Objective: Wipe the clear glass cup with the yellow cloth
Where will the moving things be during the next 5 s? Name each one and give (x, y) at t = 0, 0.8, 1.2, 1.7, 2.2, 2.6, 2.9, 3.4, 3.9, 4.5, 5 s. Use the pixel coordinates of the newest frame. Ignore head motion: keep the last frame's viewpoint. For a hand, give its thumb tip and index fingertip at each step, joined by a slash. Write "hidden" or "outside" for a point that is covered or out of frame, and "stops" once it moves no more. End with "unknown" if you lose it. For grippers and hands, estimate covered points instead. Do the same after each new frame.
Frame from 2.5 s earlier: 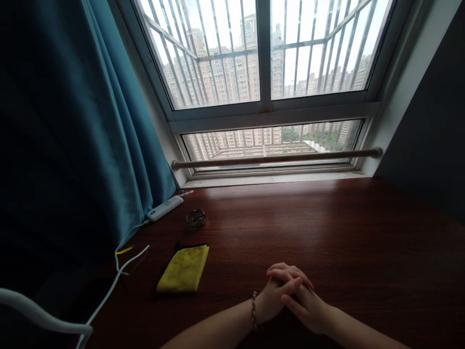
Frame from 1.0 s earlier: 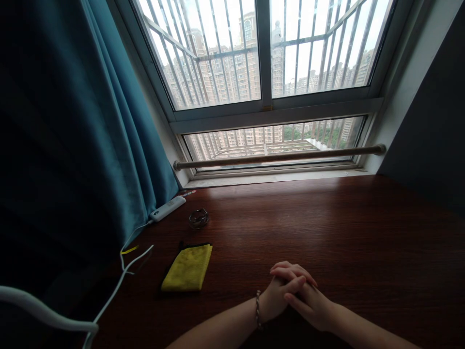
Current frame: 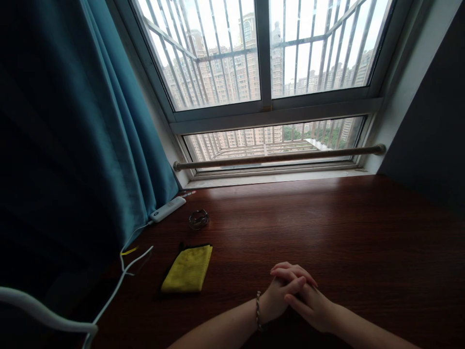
left hand: (305, 280)/(317, 288) (305, 280)/(318, 289) (305, 280)/(318, 288) (304, 279)/(317, 288) (305, 280)/(318, 288) (305, 279)/(317, 288) (305, 280)/(317, 288) (304, 280)/(317, 289) (305, 279)/(318, 288) (278, 259)/(275, 245) (206, 264)/(200, 270)
right hand: (286, 298)/(275, 274) (285, 298)/(275, 274) (285, 297)/(275, 273) (285, 298)/(275, 274) (286, 299)/(275, 274) (285, 298)/(274, 274) (286, 298)/(274, 273) (284, 300)/(274, 274) (284, 299)/(274, 274) (294, 267)/(291, 246) (291, 264)/(289, 250)

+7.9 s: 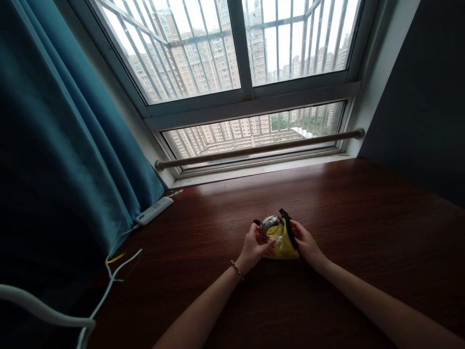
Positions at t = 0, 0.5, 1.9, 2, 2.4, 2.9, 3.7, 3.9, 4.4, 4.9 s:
clear glass cup: (272, 230) (288, 242) (278, 249) (281, 248) (282, 247) (280, 246) (274, 250) (275, 249) (276, 245) (279, 247)
yellow cloth with black trim: (284, 241) (282, 246) (285, 257) (285, 257) (284, 260) stops
left hand: (276, 242)/(264, 235) (287, 263)/(279, 235) (287, 273)/(280, 232) (290, 274)/(280, 230) (289, 272)/(280, 230) (291, 278)/(280, 226) (280, 258)/(282, 235) (277, 258)/(279, 228) (285, 267)/(275, 227) (284, 269)/(278, 226)
right hand: (287, 236)/(285, 224) (292, 239)/(288, 239) (286, 244)/(284, 243) (288, 243)/(285, 243) (288, 241)/(287, 247) (287, 239)/(287, 244) (284, 246)/(281, 242) (284, 243)/(282, 243) (286, 239)/(284, 242) (288, 240)/(286, 244)

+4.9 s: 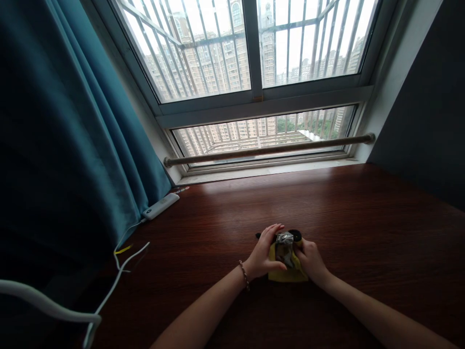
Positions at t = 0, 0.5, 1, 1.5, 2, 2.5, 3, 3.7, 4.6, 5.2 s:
yellow cloth with black trim: (290, 265) (290, 264) (290, 262) (291, 264) (290, 261) (291, 263) (291, 263) (291, 246) (286, 239) (291, 241)
left hand: (288, 271)/(283, 227) (288, 266)/(285, 233) (290, 270)/(277, 224) (287, 269)/(285, 232) (291, 268)/(277, 224) (285, 267)/(287, 237) (293, 273)/(277, 224) (289, 265)/(280, 229) (288, 265)/(281, 232) (291, 273)/(287, 238)
right hand: (292, 242)/(290, 246) (289, 245)/(288, 245) (293, 240)/(293, 248) (288, 244)/(288, 244) (292, 238)/(291, 245) (287, 246)/(286, 244) (292, 238)/(291, 246) (297, 235)/(301, 222) (288, 256)/(288, 257) (298, 248)/(296, 264)

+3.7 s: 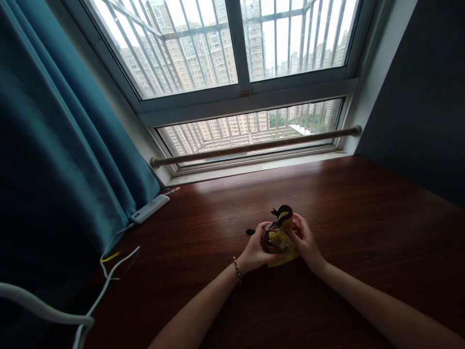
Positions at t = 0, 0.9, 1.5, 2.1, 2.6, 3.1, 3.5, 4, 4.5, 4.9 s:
clear glass cup: (271, 238) (269, 241) (273, 245) (271, 243) (269, 235) (274, 232) (271, 246) (260, 233) (267, 238) (272, 242)
left hand: (282, 258)/(272, 224) (281, 258)/(273, 227) (284, 267)/(279, 233) (283, 263)/(277, 230) (275, 251)/(266, 222) (278, 250)/(272, 224) (279, 254)/(280, 233) (251, 221)/(270, 230) (267, 230)/(279, 233) (269, 238)/(275, 227)
right hand: (289, 229)/(293, 216) (281, 250)/(281, 251) (290, 241)/(289, 257) (291, 239)/(282, 251) (296, 227)/(293, 237) (291, 235)/(290, 228) (287, 242)/(276, 231) (280, 247)/(271, 230) (279, 249)/(275, 224) (289, 237)/(275, 224)

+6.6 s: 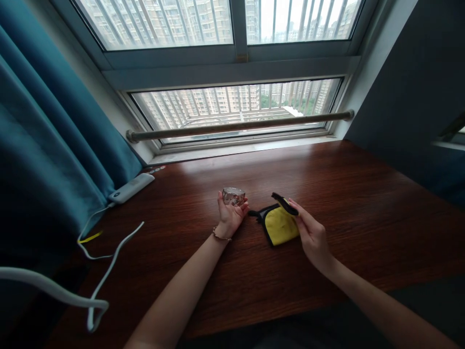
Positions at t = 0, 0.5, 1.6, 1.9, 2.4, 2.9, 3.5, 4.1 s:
clear glass cup: (234, 197) (234, 198) (235, 196) (239, 194) (254, 200) (258, 205) (264, 208) hidden
yellow cloth with black trim: (280, 222) (282, 219) (371, 207) (453, 233) (429, 225) (431, 220) stops
left hand: (220, 194)/(242, 195) (221, 194)/(242, 195) (222, 193)/(241, 194) (229, 191)/(243, 192) (261, 207)/(253, 196) (266, 216)/(246, 189) (266, 221)/(251, 191) (272, 226)/(269, 200)
right hand: (294, 222)/(284, 208) (285, 241)/(268, 233) (361, 223)/(352, 207) (433, 248)/(424, 227) (415, 241)/(405, 222) (287, 225)/(277, 217) (265, 219)/(268, 222) unknown

